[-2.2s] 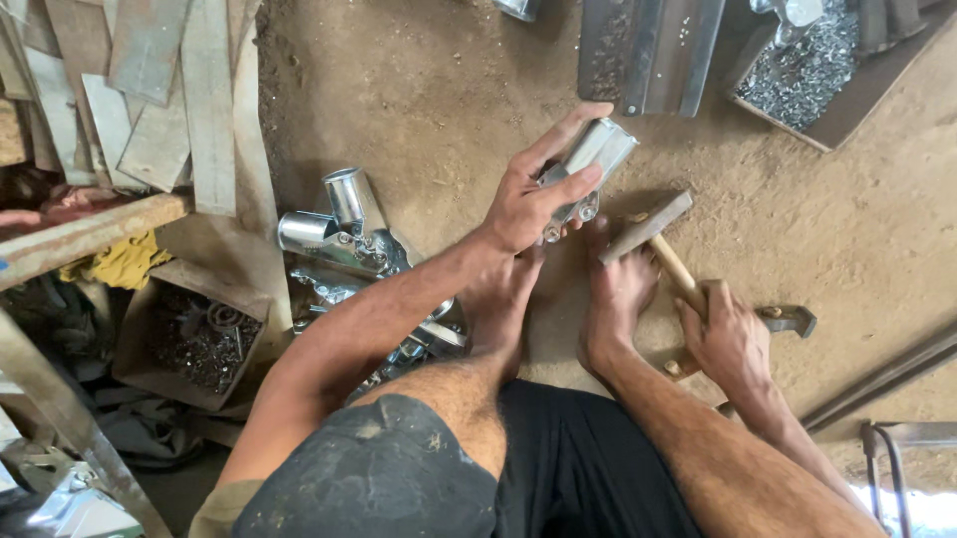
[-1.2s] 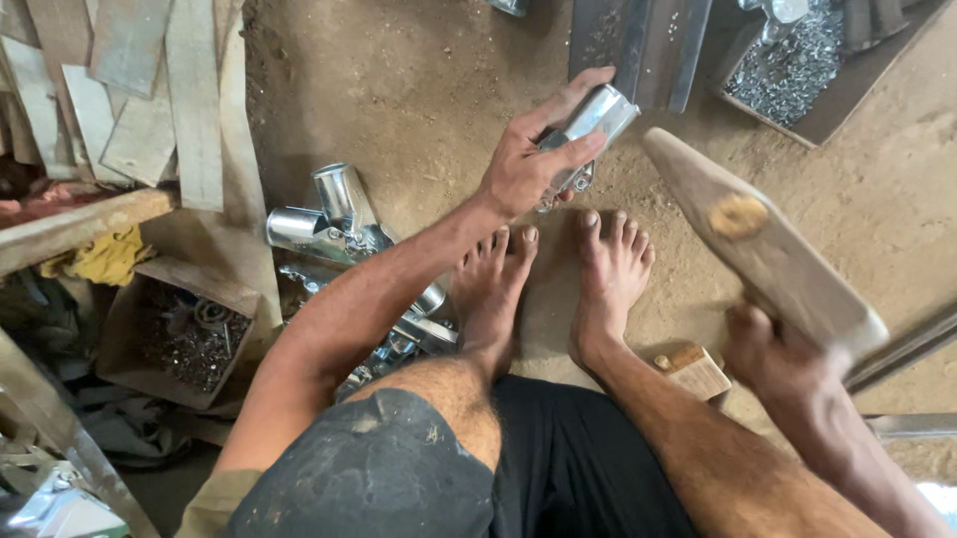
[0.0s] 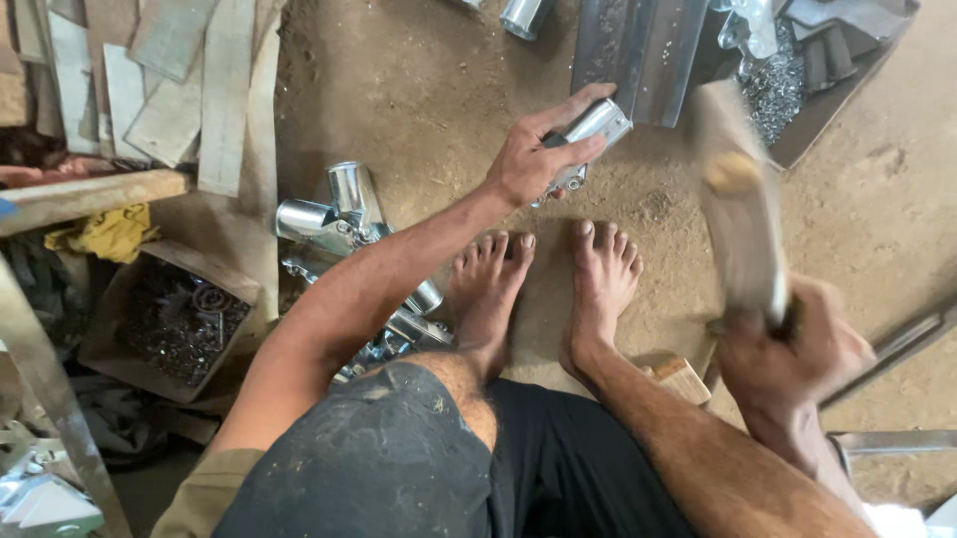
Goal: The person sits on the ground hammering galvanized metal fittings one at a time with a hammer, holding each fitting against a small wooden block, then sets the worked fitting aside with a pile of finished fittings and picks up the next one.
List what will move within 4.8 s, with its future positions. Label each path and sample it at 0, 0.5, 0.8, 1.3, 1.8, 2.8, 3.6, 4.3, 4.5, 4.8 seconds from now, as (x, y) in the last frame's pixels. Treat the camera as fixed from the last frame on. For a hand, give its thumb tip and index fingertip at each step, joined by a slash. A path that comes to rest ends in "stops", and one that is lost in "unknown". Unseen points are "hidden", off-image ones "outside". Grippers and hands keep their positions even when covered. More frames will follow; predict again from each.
wooden-handled cross-peen hammer: (748, 232) (893, 283) (672, 241) (678, 223) (678, 223) (678, 223) (678, 223) (719, 186) (719, 183) (691, 155)
galvanized cylindrical metal fitting: (588, 139) (592, 136) (595, 137) (545, 155) (566, 176) (559, 194) (557, 161) (560, 137) stops
left hand: (596, 146)/(604, 89) (605, 142)/(613, 83) (601, 147)/(606, 87) (560, 202)/(552, 124) (575, 204)/(581, 153) (557, 203)/(572, 168) (582, 183)/(586, 147) (572, 149)/(575, 119) (571, 152)/(576, 127) (566, 159)/(567, 129)
right hand: (754, 279)/(771, 284) (590, 246)/(593, 218) (678, 290)/(695, 299) (586, 263)/(584, 234) (584, 270)/(581, 231) (574, 203)/(575, 170) (638, 259)/(662, 231) (717, 282)/(735, 260) (721, 280)/(743, 252) (696, 259)/(718, 215)

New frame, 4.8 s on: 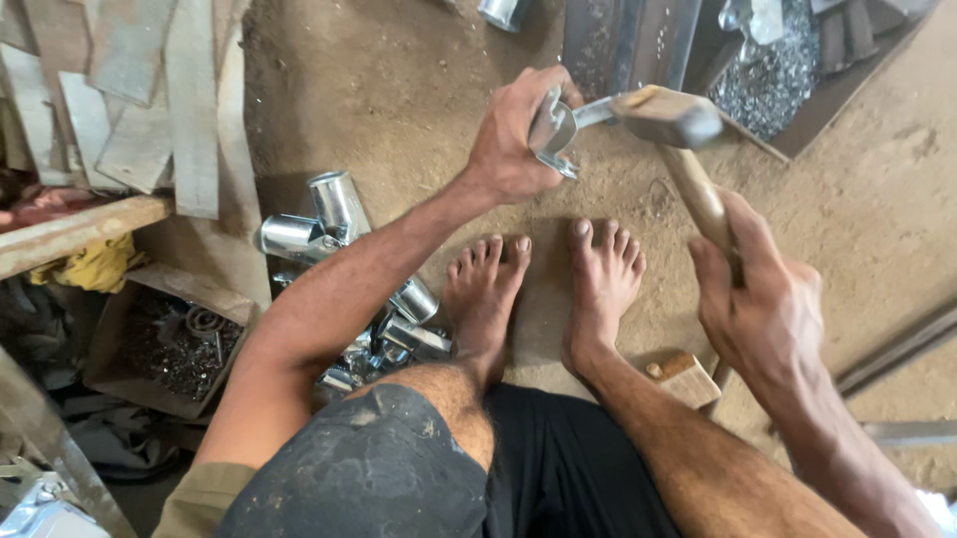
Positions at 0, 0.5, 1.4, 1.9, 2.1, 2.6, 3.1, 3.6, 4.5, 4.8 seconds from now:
wooden-handled cross-peen hammer: (686, 167) (775, 287) (687, 185) (932, 303) (662, 165) (664, 247) stops
galvanized cylindrical metal fitting: (504, 10) (504, 10) (504, 10) (504, 10) (504, 10) outside (474, 35) (536, 242) (584, 272) (578, 222)
left hand: (561, 153)/(562, 121) (564, 145)/(566, 114) (563, 146)/(566, 111) (561, 146)/(566, 110) (561, 141)/(566, 112) outside (485, 68)/outside (565, 220)/(566, 170) (576, 206)/(595, 203) (564, 201)/(596, 161)
right hand: (703, 258)/(727, 210) (705, 256)/(727, 214) (689, 253)/(706, 219) (772, 277)/(806, 263) (672, 239)/(689, 230) (781, 131)/(789, 119) (820, 106)/(812, 109) (602, 119)/(627, 113) (607, 261)/(611, 242) (594, 217)/(601, 201)

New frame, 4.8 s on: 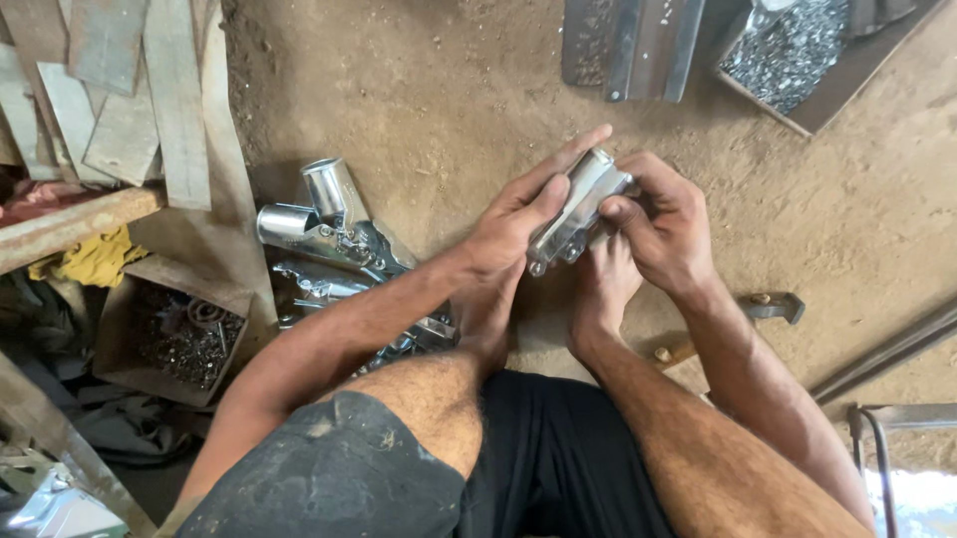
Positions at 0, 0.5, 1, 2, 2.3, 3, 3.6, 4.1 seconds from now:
wooden-handled cross-peen hammer: (668, 234) (668, 234) (668, 234) (701, 172) (713, 186) (815, 227) (640, 254) (632, 256)
galvanized cylindrical metal fitting: (577, 208) (572, 210) (578, 196) (583, 125) (584, 118) (589, 107) (503, 180) (489, 199)
left hand: (564, 185)/(599, 140) (542, 176)/(596, 141) (582, 207)/(591, 142) (592, 133)/(594, 65) (592, 133)/(600, 59) (598, 118)/(606, 44) (523, 164)/(524, 112) (504, 200)/(508, 140)
right hand: (597, 201)/(605, 183) (595, 195)/(607, 171) (618, 209)/(640, 174) (740, 256)/(744, 266) (598, 233)/(595, 189) (756, 279)/(742, 280) (657, 280)/(671, 257) (654, 310)/(774, 271)

